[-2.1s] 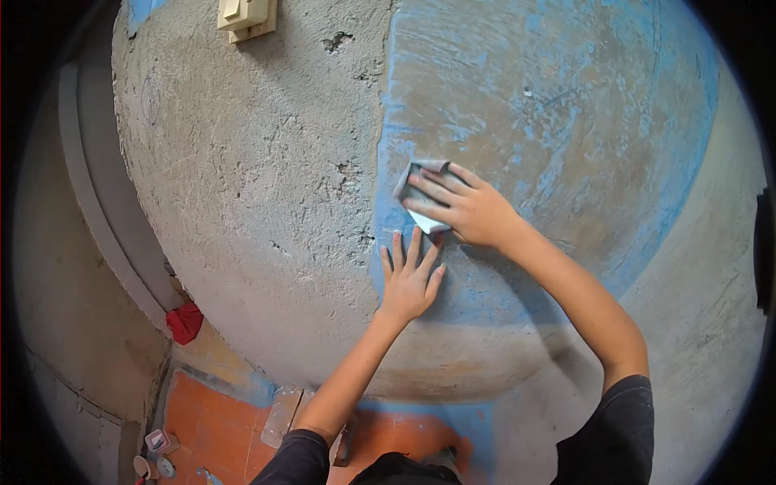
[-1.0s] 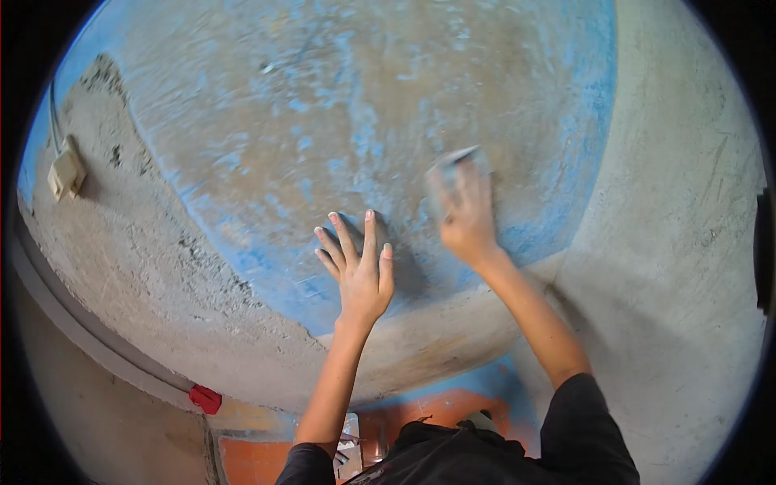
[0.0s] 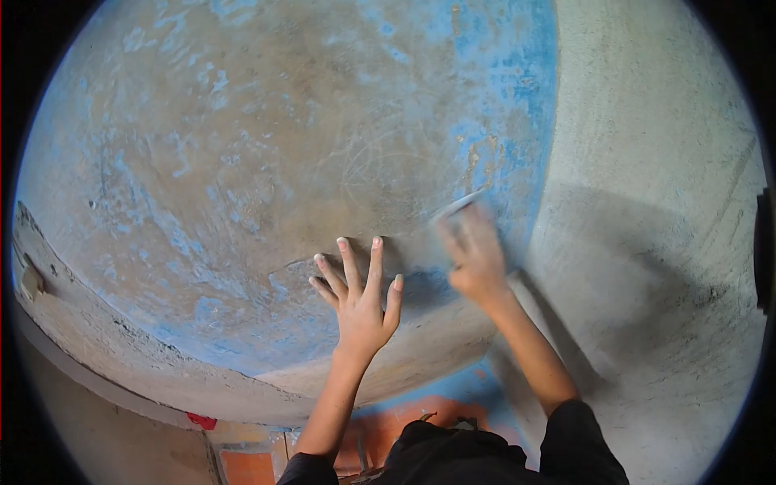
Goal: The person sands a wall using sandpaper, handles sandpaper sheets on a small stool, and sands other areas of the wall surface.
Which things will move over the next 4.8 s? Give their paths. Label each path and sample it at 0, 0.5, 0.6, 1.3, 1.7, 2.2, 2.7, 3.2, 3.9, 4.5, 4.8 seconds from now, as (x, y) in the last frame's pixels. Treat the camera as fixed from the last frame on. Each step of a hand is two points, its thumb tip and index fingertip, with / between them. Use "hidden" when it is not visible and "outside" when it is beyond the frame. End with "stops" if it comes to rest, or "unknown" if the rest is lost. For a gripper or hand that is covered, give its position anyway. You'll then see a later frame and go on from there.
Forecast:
folded sandpaper sheet: (461, 218) (418, 260) (456, 230) (302, 271) (257, 336) (331, 322) (422, 261) (501, 162) (422, 287) (365, 301) (294, 302)
left hand: (398, 281)/(377, 243) (354, 301)/(342, 268) (333, 306)/(320, 276) (231, 347)/(214, 324) (234, 349)/(220, 326) (258, 349)/(242, 323) (318, 323)/(304, 292) (393, 280)/(377, 245) (374, 301)/(362, 269) (265, 337)/(249, 313) (227, 349)/(207, 324)
right hand: (456, 248)/(453, 208) (410, 279)/(404, 247) (425, 241)/(446, 207) (276, 292)/(273, 263) (282, 326)/(260, 306) (314, 336)/(318, 315) (392, 270)/(400, 242) (450, 201)/(456, 155) (418, 307)/(402, 285) (344, 313)/(350, 288) (275, 321)/(267, 295)

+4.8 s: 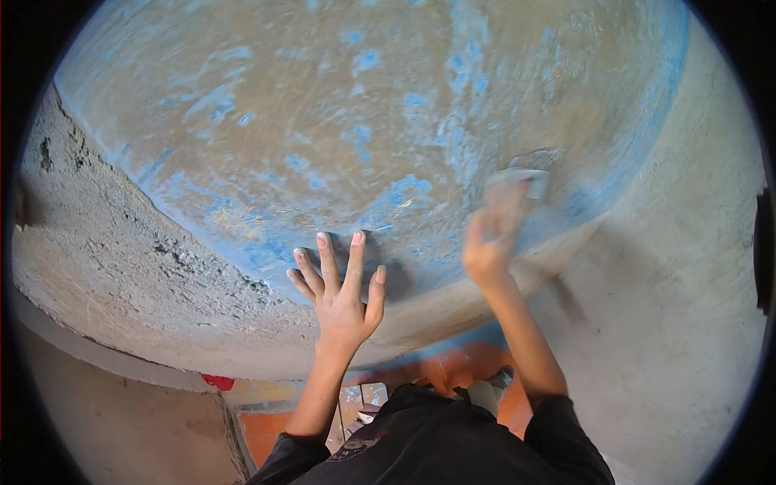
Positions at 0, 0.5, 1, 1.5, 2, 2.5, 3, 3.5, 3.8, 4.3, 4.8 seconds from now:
folded sandpaper sheet: (513, 199) (475, 242) (474, 268) (514, 239) (616, 170) (646, 104) (578, 94) (454, 22) (270, 108) (307, 97) (400, 250)
left hand: (377, 274)/(356, 236) (360, 286)/(342, 248) (410, 282)/(402, 243) (493, 249)/(492, 210) (577, 195)/(576, 157) (563, 183)/(554, 149) (490, 180)/(463, 141) (372, 262)/(349, 226) (337, 289)/(314, 253) (339, 297)/(313, 260) (335, 296)/(308, 257)
right hand: (462, 228)/(473, 190) (434, 264)/(444, 232) (452, 279)/(467, 253) (512, 243)/(526, 215) (594, 186)/(604, 158) (610, 125)/(626, 87) (578, 122)/(573, 77) (437, 94)/(390, 6) (292, 168)/(215, 130) (311, 161)/(252, 108) (398, 269)/(381, 239)

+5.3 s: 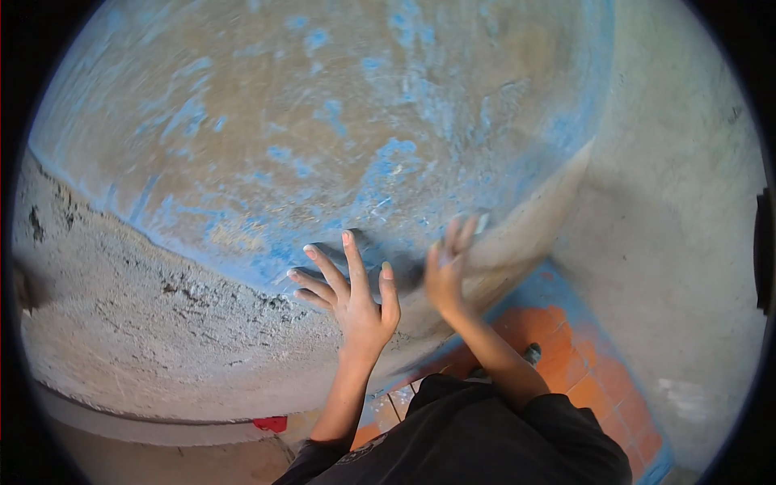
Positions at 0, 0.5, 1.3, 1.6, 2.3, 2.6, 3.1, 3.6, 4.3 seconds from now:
folded sandpaper sheet: (462, 235) (492, 210) (565, 151) (597, 97) (563, 35) (536, 37) outside (302, 193) (309, 235)
left hand: (385, 271)/(347, 235) (411, 257)/(380, 217) (514, 175)/(500, 135) (551, 135)/(538, 99) (540, 114)/(524, 83) (486, 107)/(454, 72) (360, 217)/(312, 188) (342, 277)/(283, 252) (319, 302)/(273, 279)
right hand: (428, 247)/(454, 218) (449, 235)/(454, 210) (543, 164)/(557, 142) (570, 112)/(577, 90) (568, 52)/(555, 17) (547, 58)/(526, 17) outside (344, 211)/(273, 225) (339, 252)/(276, 256)

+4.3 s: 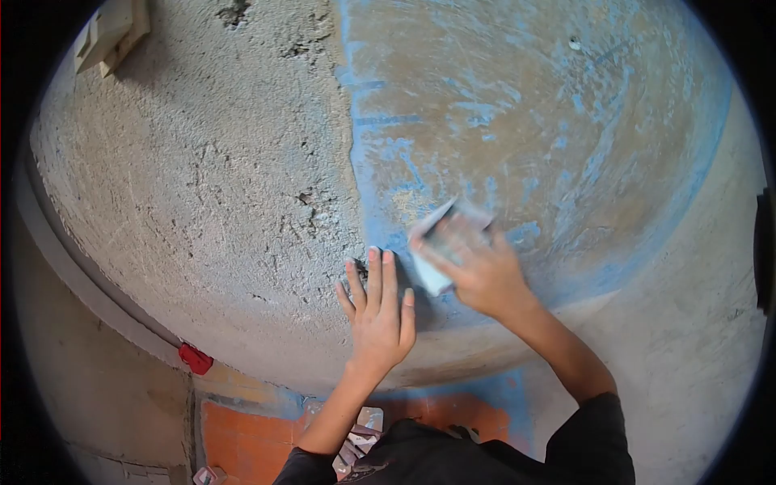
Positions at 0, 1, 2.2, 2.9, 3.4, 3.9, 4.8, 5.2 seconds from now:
folded sandpaper sheet: (446, 245) (472, 315) (621, 264) (684, 210) (642, 212) (684, 152) (447, 207) (555, 225)
left hand: (408, 297)/(384, 256) (480, 288)/(475, 246) (620, 264)/(624, 230) (629, 244)/(632, 217) (603, 231)/(603, 202) (535, 236)/(536, 201) (430, 293)/(419, 251) (422, 287)/(414, 243)
right hand: (450, 270)/(417, 243) (457, 312)/(483, 287) (606, 272)/(619, 255) (661, 219)/(676, 198) (638, 236)/(640, 211) (654, 164)/(678, 135) (469, 224)/(437, 191) (509, 251)/(516, 213)

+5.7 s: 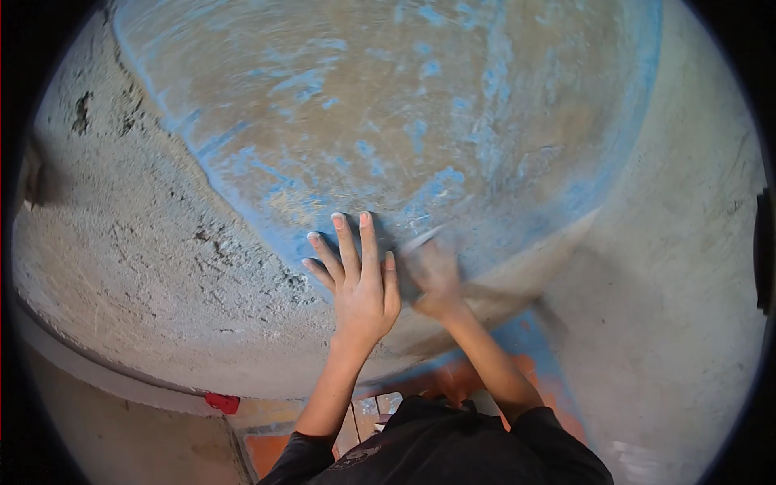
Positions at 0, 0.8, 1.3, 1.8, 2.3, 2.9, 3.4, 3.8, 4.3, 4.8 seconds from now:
folded sandpaper sheet: (426, 252) (523, 238) (520, 224) (586, 178) (620, 138) (590, 123) (568, 71) (416, 135) (330, 115) (547, 83)
left hand: (386, 261)/(362, 219) (422, 249)/(412, 205) (497, 216)/(488, 173) (573, 173)/(566, 136) (587, 162)/(582, 131) (546, 161)/(532, 130) (434, 213)/(416, 178) (385, 241)/(357, 202) (404, 252)/(367, 214) (440, 259)/(406, 225)
right hand: (413, 265)/(415, 234) (487, 247)/(509, 226) (509, 236)/(518, 210) (578, 189)/(585, 166) (606, 154)/(615, 127) (590, 159)/(583, 122) (540, 115)/(535, 67) (444, 154)/(394, 121) (363, 167)/(291, 137) (519, 116)/(521, 66)

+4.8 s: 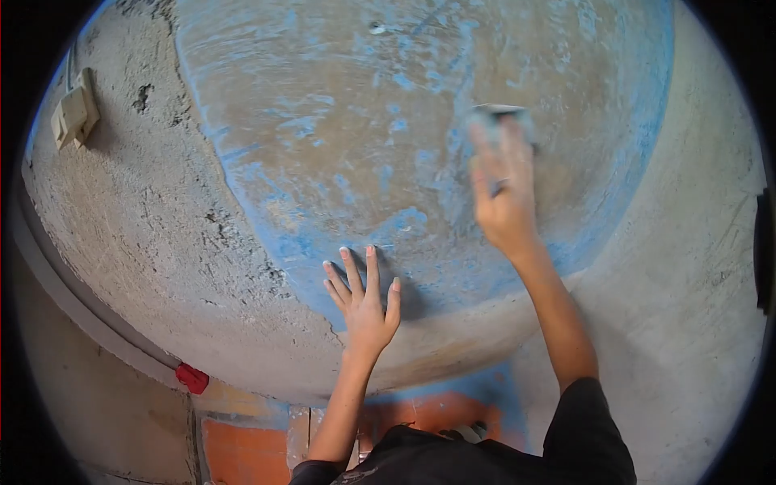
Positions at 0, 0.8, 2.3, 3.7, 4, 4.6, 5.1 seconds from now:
folded sandpaper sheet: (501, 142) (583, 243) (422, 288) (342, 476) (335, 475) (342, 472) (349, 469)
left hand: (396, 285)/(370, 250) (544, 266)/(531, 234) (393, 339)/(383, 307) (321, 474)/(318, 475) (319, 469)/(324, 468) (319, 466)/(324, 471) (329, 468)/(334, 473)
right hand: (475, 171)/(474, 126) (567, 255)/(573, 231) (410, 307)/(402, 284) (341, 472)/(343, 473) (334, 471)/(335, 474) (344, 469)/(349, 467) (351, 464)/(356, 464)

